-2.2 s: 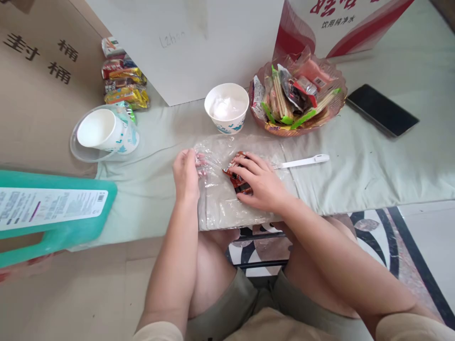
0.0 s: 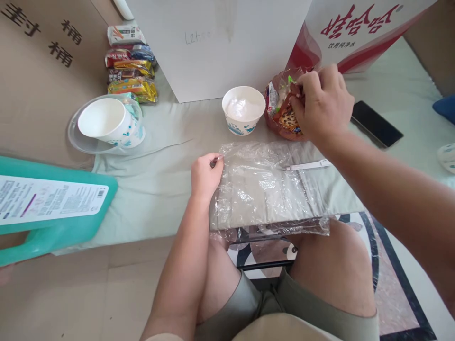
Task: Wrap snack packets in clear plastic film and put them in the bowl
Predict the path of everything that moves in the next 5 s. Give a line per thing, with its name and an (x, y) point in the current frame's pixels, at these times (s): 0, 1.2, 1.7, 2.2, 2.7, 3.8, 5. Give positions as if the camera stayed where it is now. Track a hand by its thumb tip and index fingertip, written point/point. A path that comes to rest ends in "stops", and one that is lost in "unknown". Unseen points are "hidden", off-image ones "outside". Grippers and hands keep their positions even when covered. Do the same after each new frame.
clear plastic film sheet: (259, 189) (258, 190) (267, 188) (260, 183) (251, 182) (253, 191) (262, 184)
left hand: (221, 158)/(225, 160) (223, 157)/(224, 159) (221, 158)/(223, 160) (201, 146)/(208, 156) (227, 183)/(212, 151) (211, 178)/(199, 188) (226, 177)/(208, 165)
right hand: (288, 102)/(293, 93) (330, 92)/(327, 86) (325, 193)/(311, 174) (301, 208)/(303, 214) (292, 237)/(266, 214) (292, 180)/(297, 177) (307, 190)/(302, 188)

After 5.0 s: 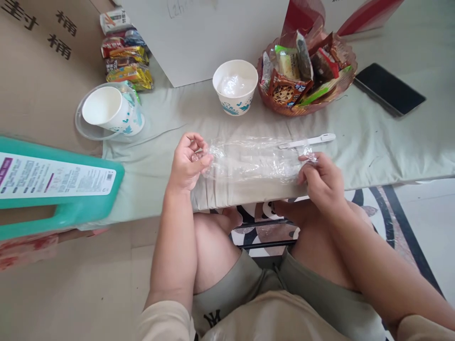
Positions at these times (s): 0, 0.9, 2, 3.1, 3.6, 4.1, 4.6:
clear plastic film sheet: (255, 161) (255, 163) (261, 158) (257, 161) (273, 176) (261, 167) (263, 162)
left hand: (216, 154)/(198, 143) (213, 140)/(203, 133) (215, 146)/(213, 139) (277, 201)/(283, 176) (268, 183)/(279, 187) (235, 160)/(249, 176) (259, 200)/(264, 173)
right hand: (302, 164)/(296, 163) (305, 150)/(301, 167) (307, 154)/(322, 143) (306, 159)/(296, 145) (330, 153)/(327, 138) (277, 189)/(273, 189) (281, 168)/(278, 176)

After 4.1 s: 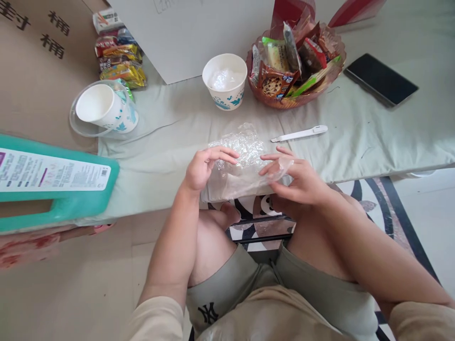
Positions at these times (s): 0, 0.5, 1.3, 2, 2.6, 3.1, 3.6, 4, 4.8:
clear plastic film sheet: (249, 159) (251, 155) (248, 151) (253, 157) (258, 155) (246, 156) (257, 170) (243, 179) (249, 162)
left hand: (222, 153)/(238, 169) (245, 191)/(252, 166) (232, 147)/(229, 146) (248, 176)/(228, 140) (250, 164)/(257, 155) (244, 183)/(252, 162) (237, 185)/(257, 184) (226, 154)/(239, 157) (233, 151)/(232, 148)
right hand: (266, 182)/(262, 182) (270, 160)/(268, 168) (266, 148)/(265, 144) (270, 148)/(272, 133) (268, 151)/(256, 151) (257, 164)/(247, 159) (272, 153)/(263, 154) (270, 151)/(251, 167) (267, 145)/(270, 147)

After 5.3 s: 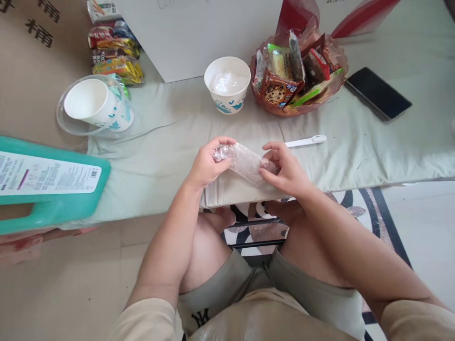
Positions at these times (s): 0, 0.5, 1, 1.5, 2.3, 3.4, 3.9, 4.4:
red-brown cookie packets: (279, 92) (279, 92) (279, 92) (279, 92) (279, 92) (279, 92) (277, 85) (365, 48)
clear plastic film sheet: (245, 162) (254, 161) (257, 173) (253, 156) (210, 136) hidden hidden hidden
paper cup holding crumpled film: (227, 84) (227, 84) (227, 84) (227, 84) (227, 84) (227, 79) (227, 74) outside
pink bowl of snacks: (299, 76) (299, 76) (299, 76) (299, 76) (299, 76) (299, 76) (300, 67) (409, 25)
left hand: (233, 162)/(236, 146) (241, 152)/(251, 144) (246, 160)/(247, 162) (254, 164)/(243, 144) (211, 138)/(204, 144) (234, 105)/(225, 108) (237, 101)/(228, 104) (304, 38)/(290, 40)
right hand: (261, 168)/(262, 155) (252, 169)/(260, 165) (266, 158)/(263, 160) (251, 167)/(261, 142) (264, 128)/(264, 134) (316, 111)/(313, 101) (286, 113)/(293, 111) (357, 95)/(358, 99)

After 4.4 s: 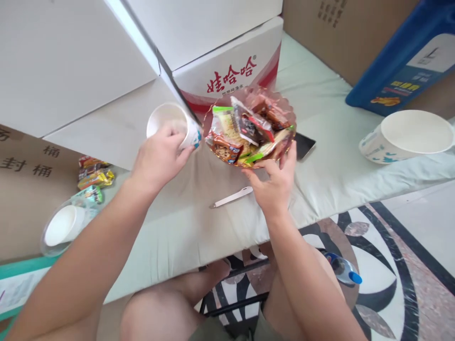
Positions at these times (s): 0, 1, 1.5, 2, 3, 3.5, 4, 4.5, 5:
red-brown cookie packets: (225, 150) (290, 121) (292, 95) (291, 69) hidden hidden hidden hidden hidden
paper cup holding crumpled film: (173, 128) (301, 54) (301, 54) (301, 54) hidden hidden hidden hidden hidden
pink bowl of snacks: (250, 127) (314, 111) (315, 88) (312, 61) (284, 69) stops
empty paper cup with blue print: (67, 224) (67, 224) (67, 224) (67, 224) (67, 224) (62, 234) (114, 193) (202, 159) (157, 176)
clear plastic bowl: (67, 229) (67, 229) (67, 229) (67, 229) (67, 229) (62, 239) (114, 192) (206, 164) (211, 159)
left hand: (192, 146)/(189, 144) (253, 99)/(258, 104) (243, 132)/(245, 129) (242, 132)/(243, 130) (182, 193)/(188, 183) unknown
right hand: (247, 168)/(252, 169) (298, 149)/(302, 150) (301, 117)/(310, 114) (303, 89)/(312, 83) (211, 203)/(207, 199) (74, 241)/(64, 249) (107, 220)/(116, 223) (188, 177)/(199, 180) (146, 207)/(151, 205)

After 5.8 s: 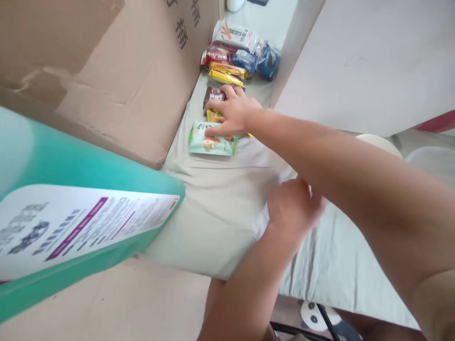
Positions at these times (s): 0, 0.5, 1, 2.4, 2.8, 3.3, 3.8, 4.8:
yellow snack packets in film: (217, 117) (280, 181) outside (377, 222) (369, 207) (368, 216) (378, 199) (363, 223)
dark brown chocolate snack packets: (215, 98) (288, 161) (306, 165) stops
mint green snack packets: (212, 139) (258, 207) stops
white utility knife: (444, 252) (444, 252) (444, 252) (444, 252) (414, 241) outside (445, 260) outside
left hand: (317, 192)/(312, 204) (371, 260)/(381, 241) (428, 264)/(403, 255) (409, 249)/(386, 208) (403, 252)/(373, 196) (382, 257)/(389, 237) (409, 246)/(381, 220) (364, 220)/(351, 187)
right hand: (207, 134)/(209, 110) (295, 207)/(284, 175) outside (431, 253)/(420, 238) (418, 245)/(398, 232) outside/(423, 266) (429, 264)/(409, 278) (393, 267)/(373, 245)

